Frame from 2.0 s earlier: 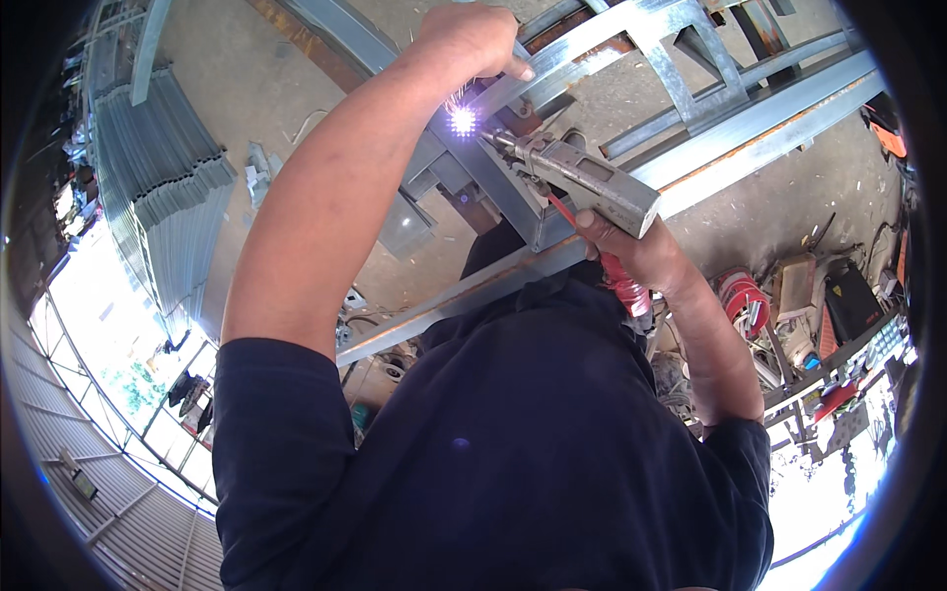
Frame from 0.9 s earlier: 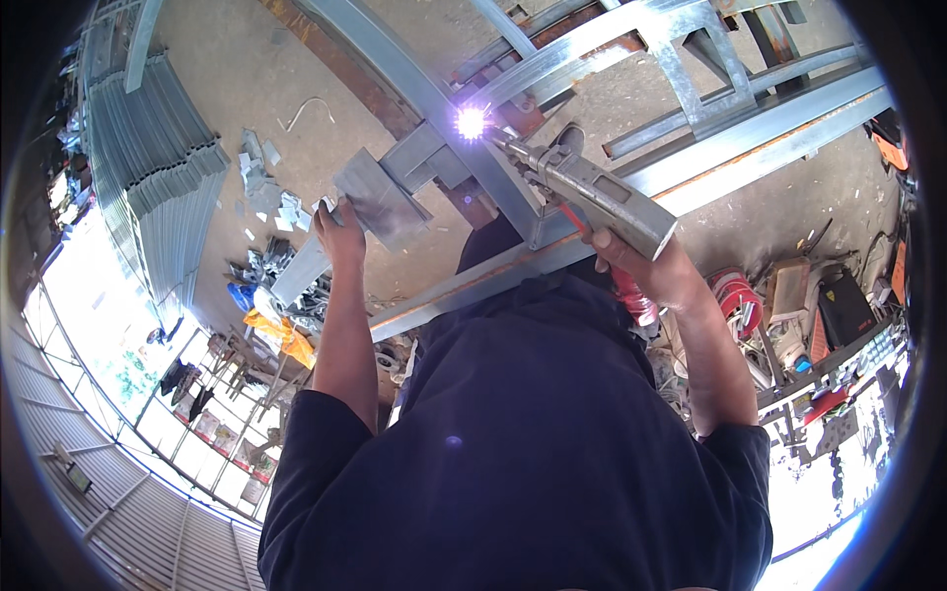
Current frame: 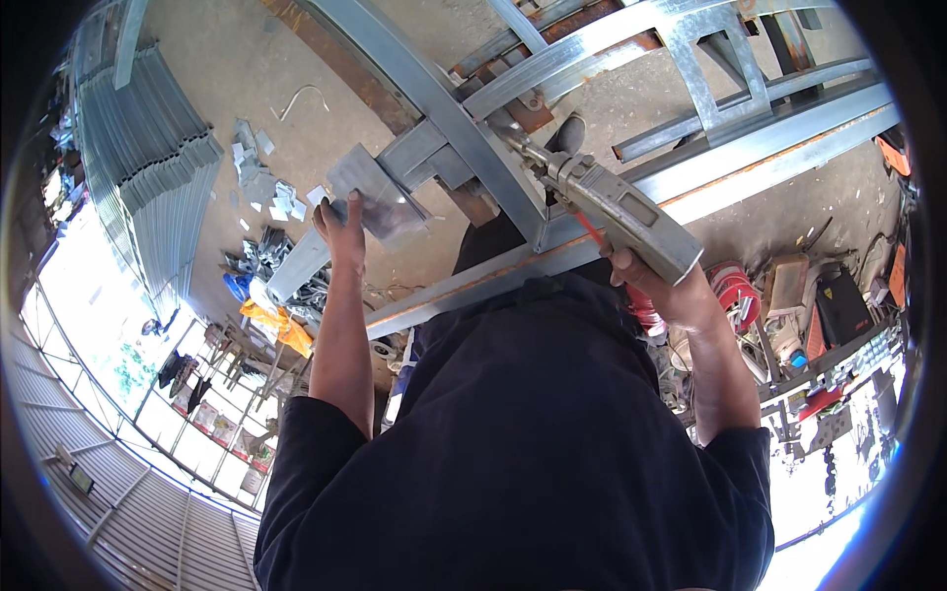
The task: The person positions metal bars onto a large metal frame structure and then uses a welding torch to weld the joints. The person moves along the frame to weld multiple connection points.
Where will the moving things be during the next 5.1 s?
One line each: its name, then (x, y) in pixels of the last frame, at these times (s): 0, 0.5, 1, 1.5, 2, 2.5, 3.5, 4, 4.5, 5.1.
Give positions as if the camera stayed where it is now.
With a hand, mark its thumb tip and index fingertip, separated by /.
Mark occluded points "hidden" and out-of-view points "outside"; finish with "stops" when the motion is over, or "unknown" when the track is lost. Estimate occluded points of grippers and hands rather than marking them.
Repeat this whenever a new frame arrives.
handheld welding torch: (629, 216) (609, 187) (604, 190) (608, 196) (612, 199) (615, 205) (874, 453) hidden hidden outside
right hand: (613, 250)/(608, 215) (589, 222)/(584, 195) (583, 229)/(583, 195) (586, 235)/(579, 198) (590, 241)/(588, 198) (594, 246)/(594, 203) (858, 459)/(882, 403) unknown

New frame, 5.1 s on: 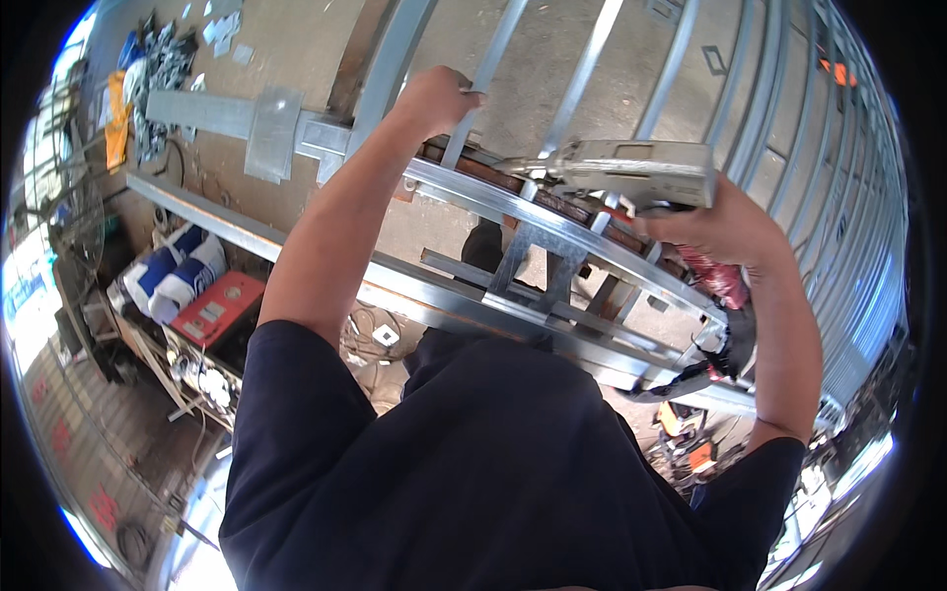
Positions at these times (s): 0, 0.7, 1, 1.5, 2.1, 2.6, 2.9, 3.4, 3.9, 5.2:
handheld welding torch: (633, 171) (565, 147) (567, 150) (567, 152) (577, 156) (627, 161) (646, 202) (640, 203) (640, 205) (697, 238)
left hand: (485, 102)/(464, 93) (482, 105)/(458, 95) (483, 105)/(462, 95) (482, 105)/(461, 93) (482, 105)/(462, 93) (484, 96)/(463, 80) (560, 121)/(540, 102) (561, 122)/(538, 102) (562, 121)/(537, 100) (617, 138)/(604, 112)
right hand: (644, 229)/(653, 187) (569, 186)/(563, 170) (569, 189)/(562, 173) (568, 193)/(561, 173) (578, 196)/(567, 172) (629, 208)/(619, 187) (649, 240)/(643, 215) (642, 244)/(631, 217) (642, 243)/(631, 216) (699, 276)/(690, 250)

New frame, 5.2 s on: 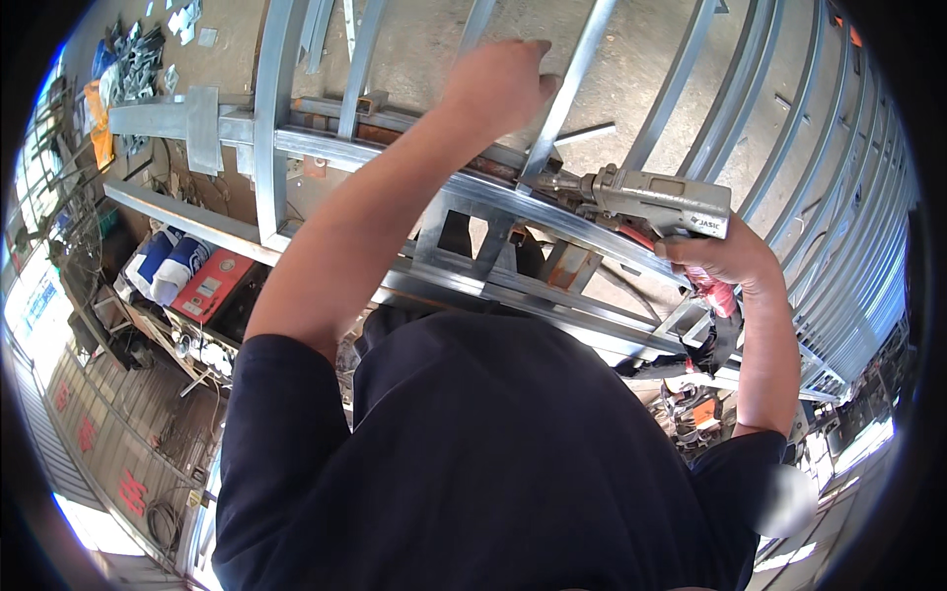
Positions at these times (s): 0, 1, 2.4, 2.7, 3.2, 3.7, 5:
handheld welding torch: (663, 201) (663, 208) (710, 245) (709, 244) (711, 246) (712, 248) (725, 256)
left hand: (554, 77)/(541, 48) (569, 99)/(547, 73) (636, 137)/(622, 115) (633, 137)/(624, 104) (631, 136)/(622, 103) (628, 137)/(616, 103) (634, 128)/(615, 89)
right hand: (658, 252)/(657, 215) (659, 258)/(653, 222) (706, 291)/(701, 256) (704, 289)/(697, 255) (706, 289)/(697, 249) (707, 291)/(699, 252) (717, 299)/(715, 263)

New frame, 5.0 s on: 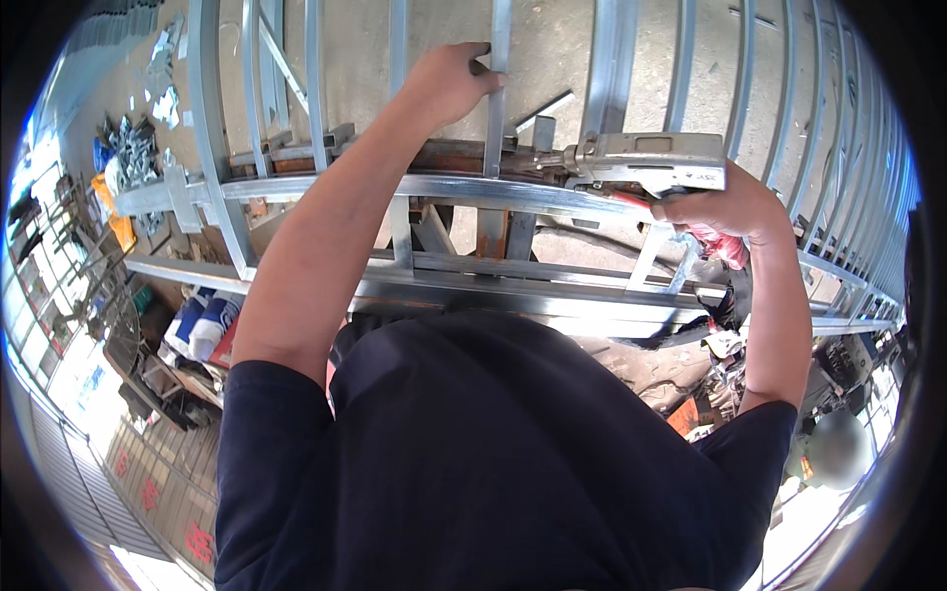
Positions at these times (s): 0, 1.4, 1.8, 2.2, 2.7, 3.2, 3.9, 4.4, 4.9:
handheld welding torch: (656, 161) hidden (784, 553) hidden (762, 185) (639, 98) (635, 104) (639, 109) (644, 111)
left hand: (502, 71)/(481, 45) (479, 288)/(476, 270) (480, 291)/(473, 271) (444, 268)/(407, 255) (444, 274)/(411, 274) (443, 287)/(410, 289) stops

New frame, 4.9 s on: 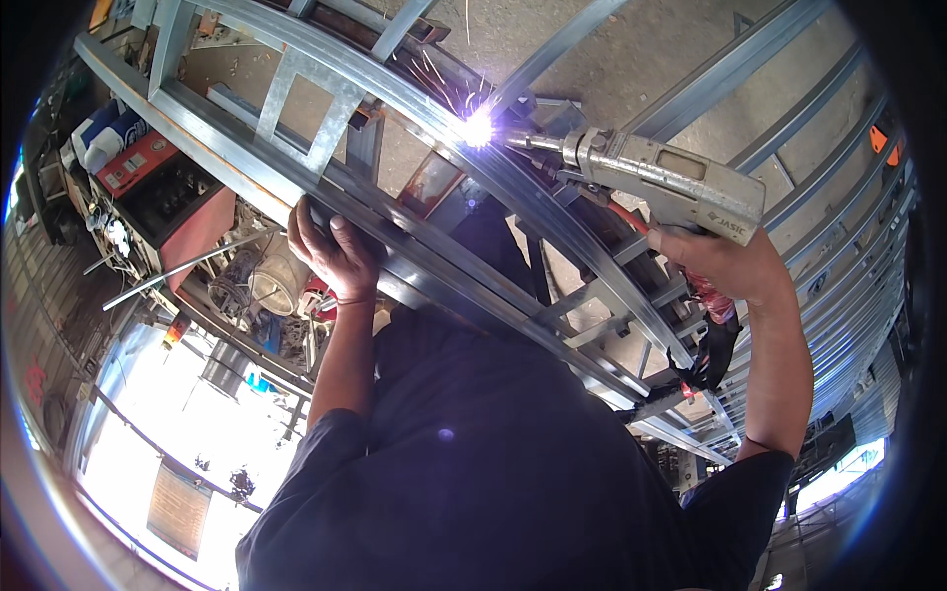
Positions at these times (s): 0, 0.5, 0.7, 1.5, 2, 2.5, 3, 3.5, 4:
handheld welding torch: (681, 185) (744, 196) (727, 243) (697, 257) (692, 258) (692, 258) (694, 263) (724, 284) (717, 310)
left hand: (340, 217)/(302, 198) (339, 219)/(302, 200) (338, 217)/(302, 199) (635, 129)/(608, 108) (637, 131)/(610, 106) (642, 133)/(612, 108) (640, 133)/(610, 108) (639, 123)/(615, 89) (683, 191)/(667, 163)
right hand: (650, 239)/(652, 190) (705, 268)/(706, 209) (703, 300)/(708, 244) (683, 308)/(683, 258) (680, 308)/(678, 253) (679, 308)/(678, 255) (681, 313)/(679, 261) (702, 332)/(703, 286) (700, 350)/(702, 304)

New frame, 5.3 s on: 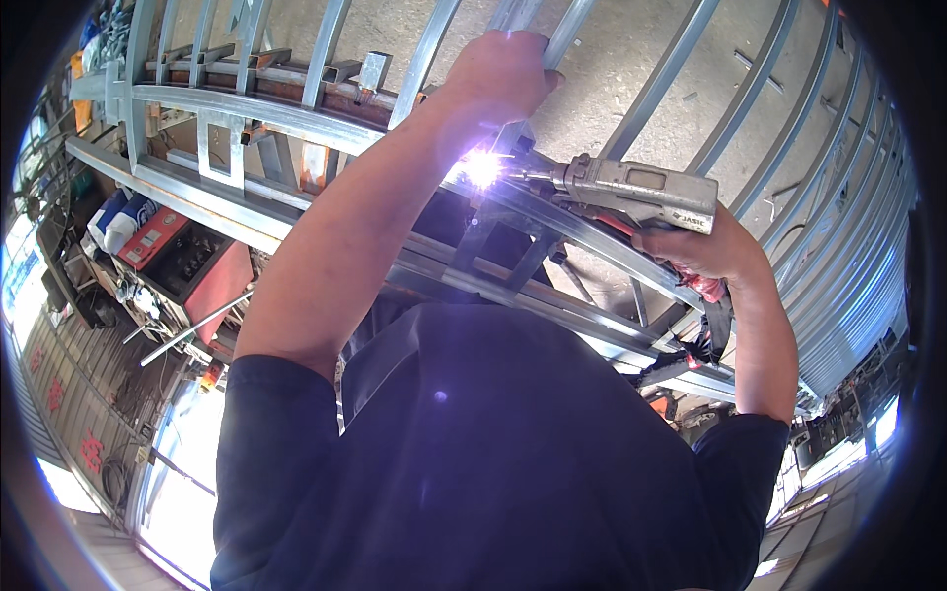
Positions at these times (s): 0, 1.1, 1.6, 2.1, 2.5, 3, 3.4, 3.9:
handheld welding torch: (645, 194) (658, 205) (699, 248) (694, 244) (694, 243) (697, 245) (700, 246) (704, 252)
left hand: (557, 81)/(535, 52) (554, 80)/(529, 49) (625, 135)/(603, 113) (623, 134)/(599, 111) (624, 132)/(596, 111) (624, 132)/(597, 113) (620, 130)/(594, 112) (622, 133)/(595, 105)
right hand: (639, 246)/(631, 195) (654, 257)/(646, 204) (691, 292)/(686, 253) (687, 288)/(677, 243) (686, 288)/(676, 240) (688, 289)/(678, 241) (689, 291)/(679, 239) (694, 296)/(686, 251)

